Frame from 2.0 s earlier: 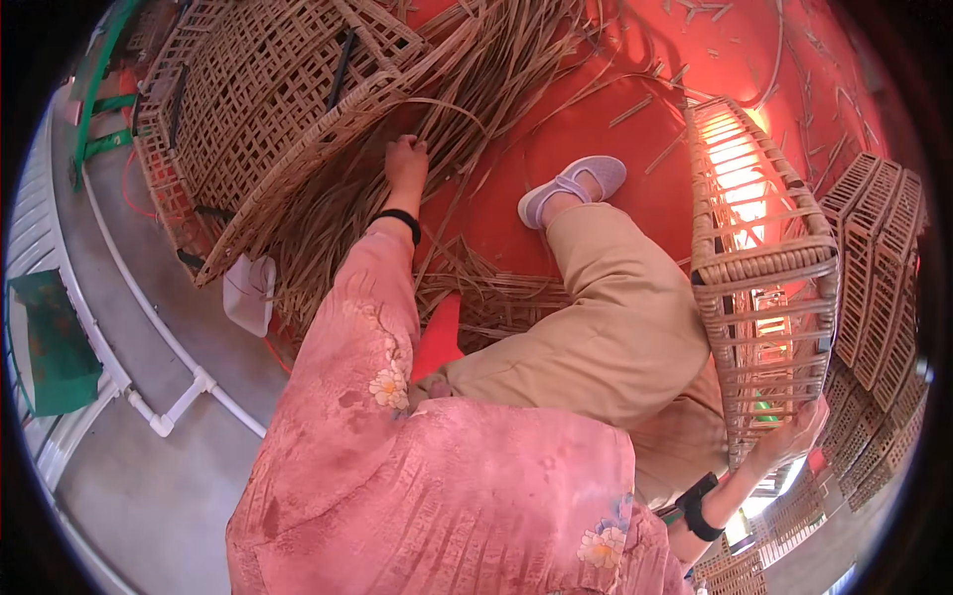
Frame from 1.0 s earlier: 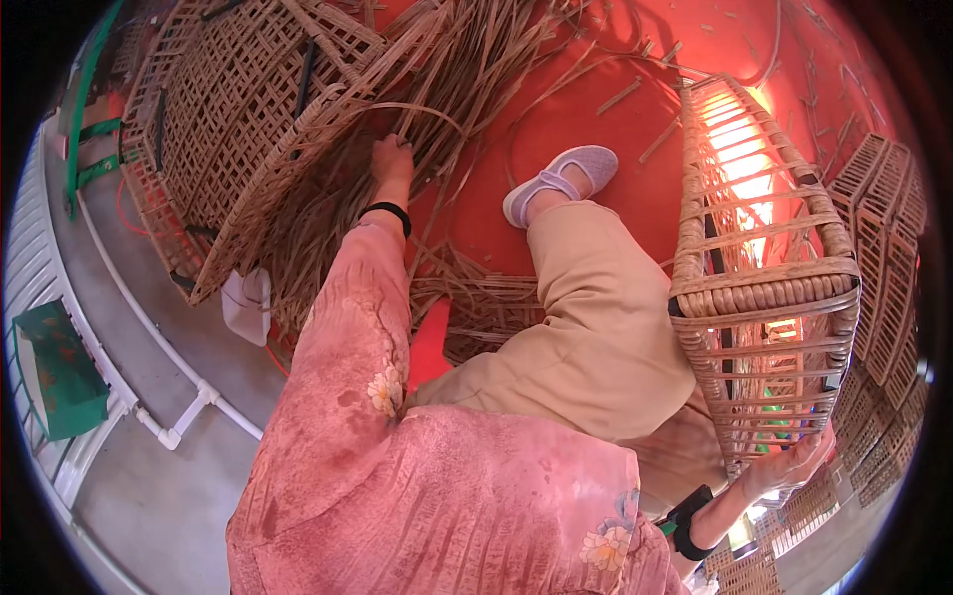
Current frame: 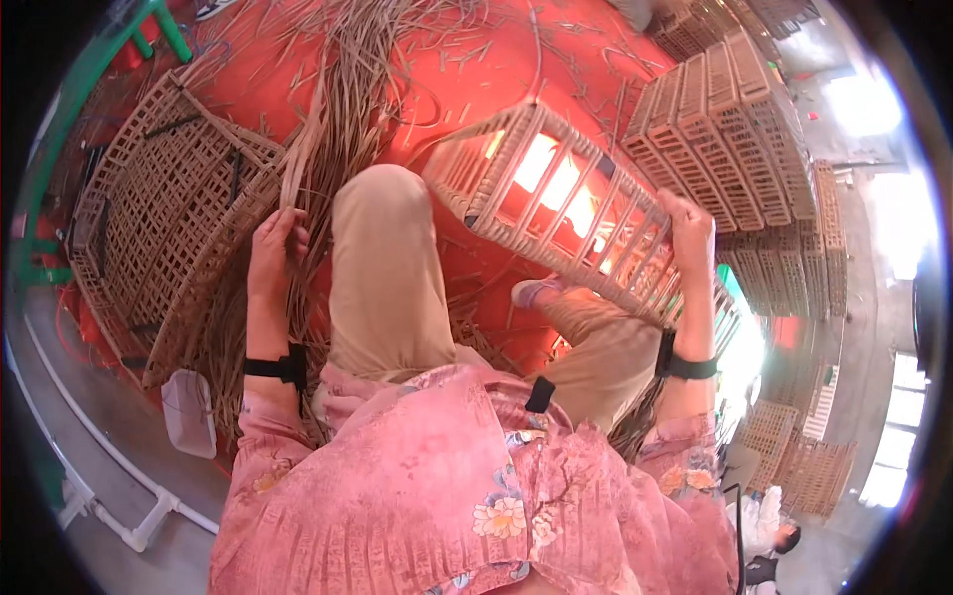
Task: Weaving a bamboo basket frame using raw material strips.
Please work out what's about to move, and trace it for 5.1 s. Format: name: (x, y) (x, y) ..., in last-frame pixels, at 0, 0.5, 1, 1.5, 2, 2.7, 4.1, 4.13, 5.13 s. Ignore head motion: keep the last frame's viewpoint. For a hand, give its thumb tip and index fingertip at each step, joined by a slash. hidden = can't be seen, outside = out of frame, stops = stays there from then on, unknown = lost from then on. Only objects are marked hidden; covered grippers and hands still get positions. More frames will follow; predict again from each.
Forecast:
woven rectangular basket frame: (573, 208) (556, 194) (568, 197) stops
bunch of long weaving strips: (293, 171) (272, 173) (356, 129) (297, 436) (280, 330) (499, 293) (517, 298) (517, 296) (480, 293)
left hand: (290, 206)/(303, 212) (256, 199)/(269, 194) (309, 157)/(412, 139) unknown
right hand: (664, 189)/(658, 204) (600, 153)/(596, 143) (421, 358)/(403, 260) (490, 416)/(479, 380) (439, 384)/(408, 358) (568, 271)/(507, 294) (526, 296)/(515, 274) (526, 295)/(516, 272) (519, 293)/(501, 287)

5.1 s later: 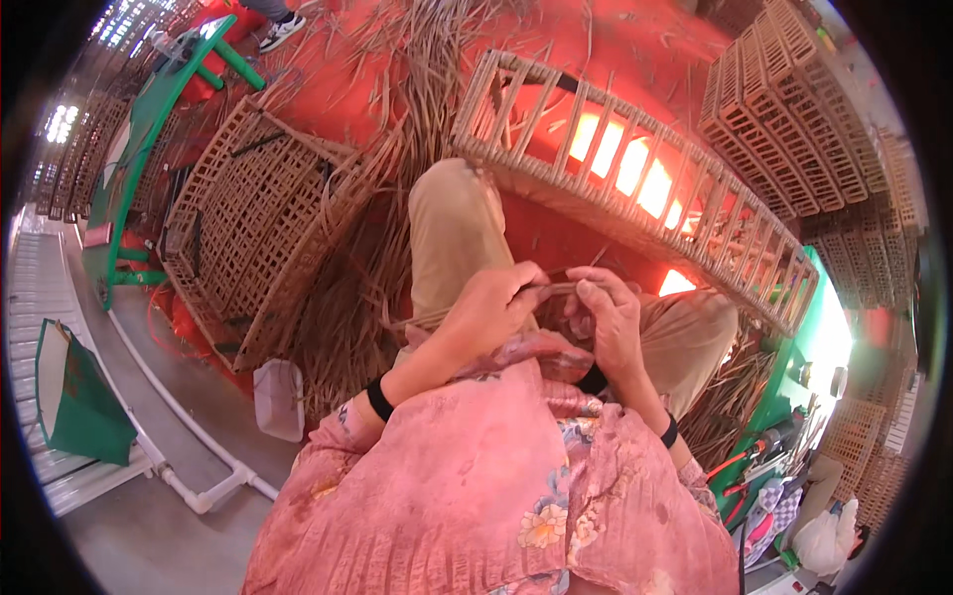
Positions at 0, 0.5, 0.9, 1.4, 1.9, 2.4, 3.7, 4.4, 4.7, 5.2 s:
woven rectangular basket frame: (633, 181) (633, 181) (633, 181) (649, 184) (634, 173) (633, 168) (621, 166) (632, 170) stops
bunch of long weaving strips: (551, 287) (501, 225) (502, 201) (456, 237) (445, 225) (459, 199) (447, 133) (452, 124) (455, 114) (468, 106)
left hand: (542, 295)/(541, 292) (484, 246)/(485, 247) (481, 216)/(482, 220) (459, 242)/(459, 247) (431, 240)/(432, 242) (445, 213)/(449, 211) (438, 144)/(445, 152) (441, 134)/(446, 142) (449, 119)/(457, 124) (462, 112)/(458, 108)
right hand: (587, 285)/(571, 281) (650, 273)/(662, 258) (713, 241)/(733, 227) (727, 238)/(737, 218) (733, 230)/(741, 208) (736, 231)/(744, 212) (633, 193)/(647, 157) (534, 185)/(527, 128) stops

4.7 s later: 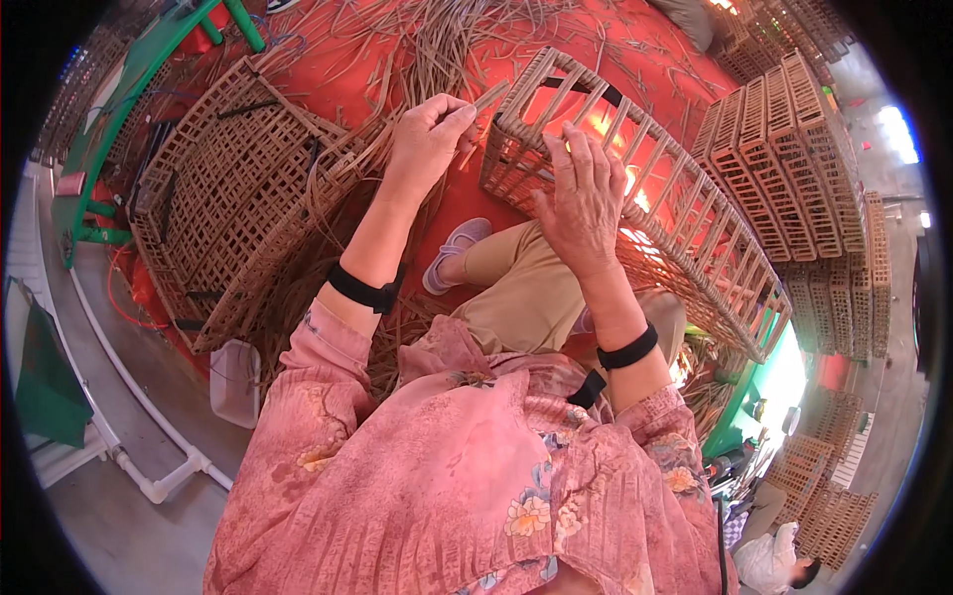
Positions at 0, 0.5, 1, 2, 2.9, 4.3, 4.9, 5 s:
bunch of long weaving strips: (479, 104) (497, 99) (500, 104) (518, 85) (524, 84) (578, 130) (593, 139) (602, 144)
left hand: (473, 107)/(478, 114) (490, 104)/(485, 98) (502, 106)/(496, 99) (495, 88)/(495, 88) (517, 85)/(508, 84) (565, 112)/(565, 102) (583, 129)/(577, 122) (587, 134)/(579, 128)
right hand: (547, 192)/(553, 134) (541, 194)/(552, 136) (546, 178)/(557, 130) (542, 95)/(532, 90) (530, 85)/(527, 102) (583, 136)/(588, 146) (615, 160)/(611, 170) (613, 162)/(612, 174)

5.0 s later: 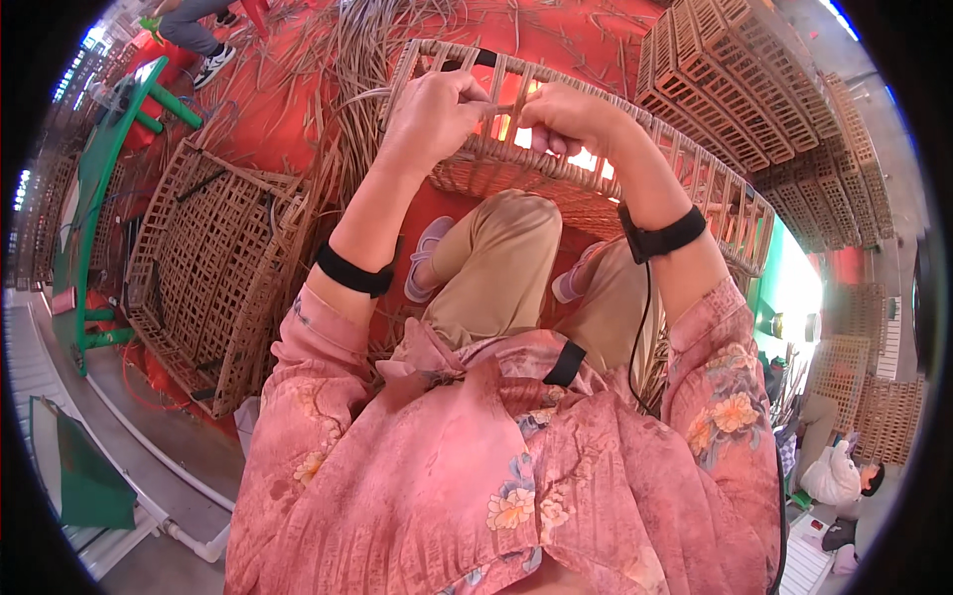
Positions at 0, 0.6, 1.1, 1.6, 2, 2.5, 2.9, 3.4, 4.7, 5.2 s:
bunch of long weaving strips: (502, 109) (520, 121) (542, 124) (578, 146) (610, 133) (590, 154) (626, 166) (651, 179) (631, 158) (627, 166)
left hand: (482, 105)/(474, 102) (493, 95)/(492, 86) (536, 119)/(525, 111) (557, 128)/(556, 118) (588, 133)/(580, 138) (585, 151)/(568, 145) (605, 144)/(596, 137) (634, 142)/(638, 144) (624, 158)/(608, 160) (624, 164)/(609, 159)
right hand: (520, 121)/(524, 134) (588, 121)/(579, 131) (579, 134)/(572, 148) (604, 141)/(610, 154) (647, 149)/(635, 164) (607, 160)/(603, 168) (655, 176)/(654, 177) (709, 207)/(702, 215) (667, 178)/(655, 174) (645, 177)/(636, 184)

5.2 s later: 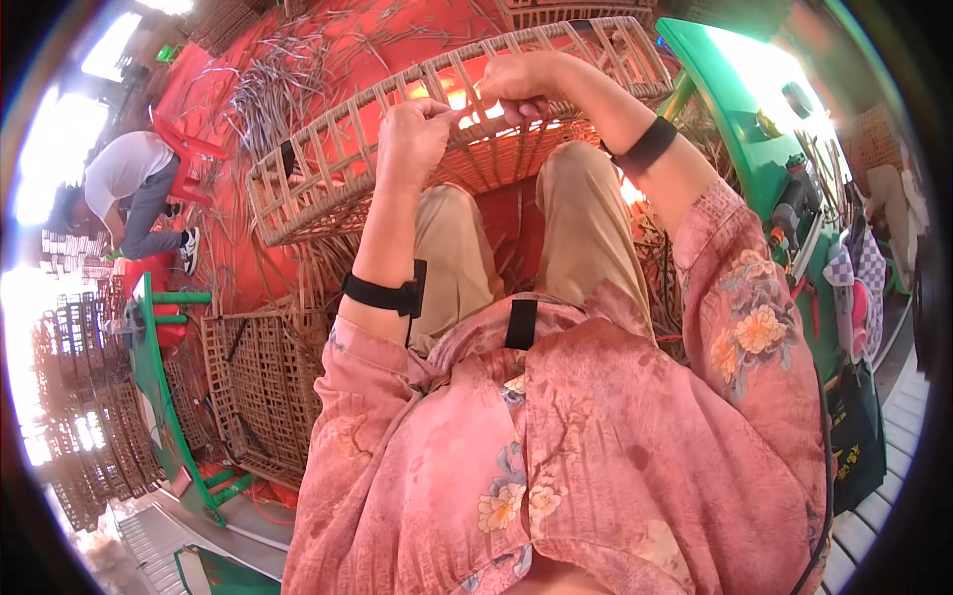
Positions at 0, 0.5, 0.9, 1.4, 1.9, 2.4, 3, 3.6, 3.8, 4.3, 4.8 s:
woven rectangular basket frame: (462, 126) (462, 126) (462, 126) (462, 126) (462, 126) (461, 121) (443, 186) (449, 183) (449, 181) (460, 181) (458, 183)
bunch of long weaving strips: (463, 112) (499, 106) (511, 66) (504, 100) (570, 84) (552, 79) (529, 168) (564, 174) (581, 185) (587, 196) (594, 211)
left hand: (456, 114)/(447, 119) (480, 82)/(476, 79) (499, 76)/(496, 93) (497, 100)/(487, 115) (553, 71)/(544, 71) (539, 84)/(543, 104) (519, 160)/(520, 174) (545, 174)/(544, 172) (550, 169)/(549, 162) (572, 199)/(569, 195) (575, 206)/(572, 204)
right hand: (482, 107)/(489, 116) (542, 82)/(553, 85) (572, 51)/(573, 71) (524, 83)/(540, 102) (624, 66)/(635, 73) (590, 76)/(599, 90) (567, 191)/(577, 201) (588, 172)/(595, 176) (611, 187)/(620, 189) (634, 216)/(638, 207) (616, 224)/(624, 215)

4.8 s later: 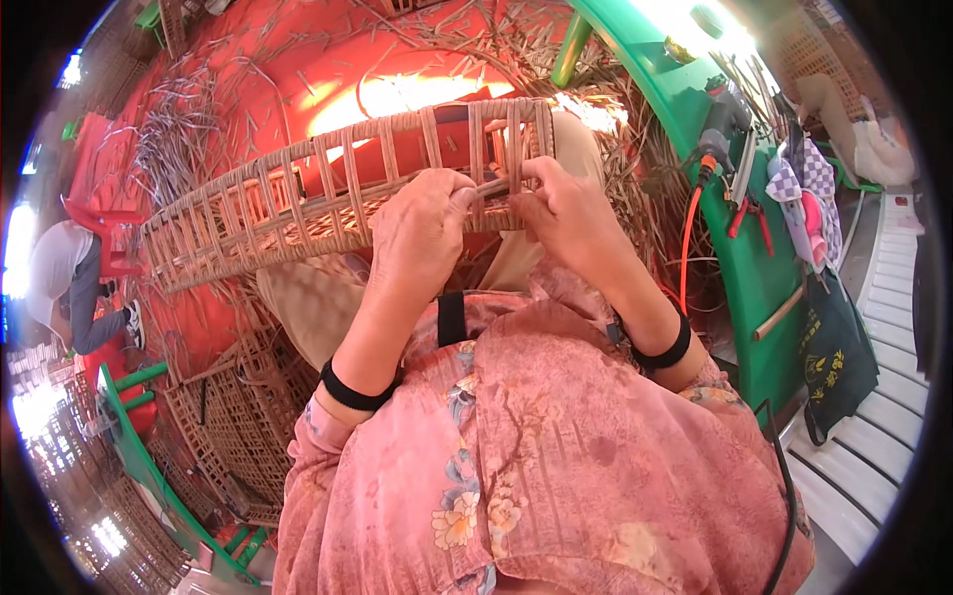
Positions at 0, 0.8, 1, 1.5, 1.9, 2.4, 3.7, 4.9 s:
woven rectangular basket frame: (354, 190) (304, 204) (301, 201) (347, 190) (345, 199) (353, 182) (354, 133) (364, 195)
bunch of long weaving strips: (491, 189) (531, 172) (547, 188) (528, 192) (525, 179) (534, 162) (592, 114) (493, 94)
left hand: (467, 192)/(465, 189) (521, 195)/(515, 180) (531, 200)/(524, 181) (507, 185)/(509, 144) (412, 181)/(398, 158) (406, 174)/(377, 146) (544, 81)/(503, 61) (169, 366)/(158, 321)
right hand: (519, 197)/(527, 184) (540, 203)/(559, 198) (553, 201)/(570, 199) (528, 201)/(543, 189) (635, 176)/(639, 159) (587, 186)/(578, 173) (553, 101)/(543, 110) (553, 6)/(556, 15)

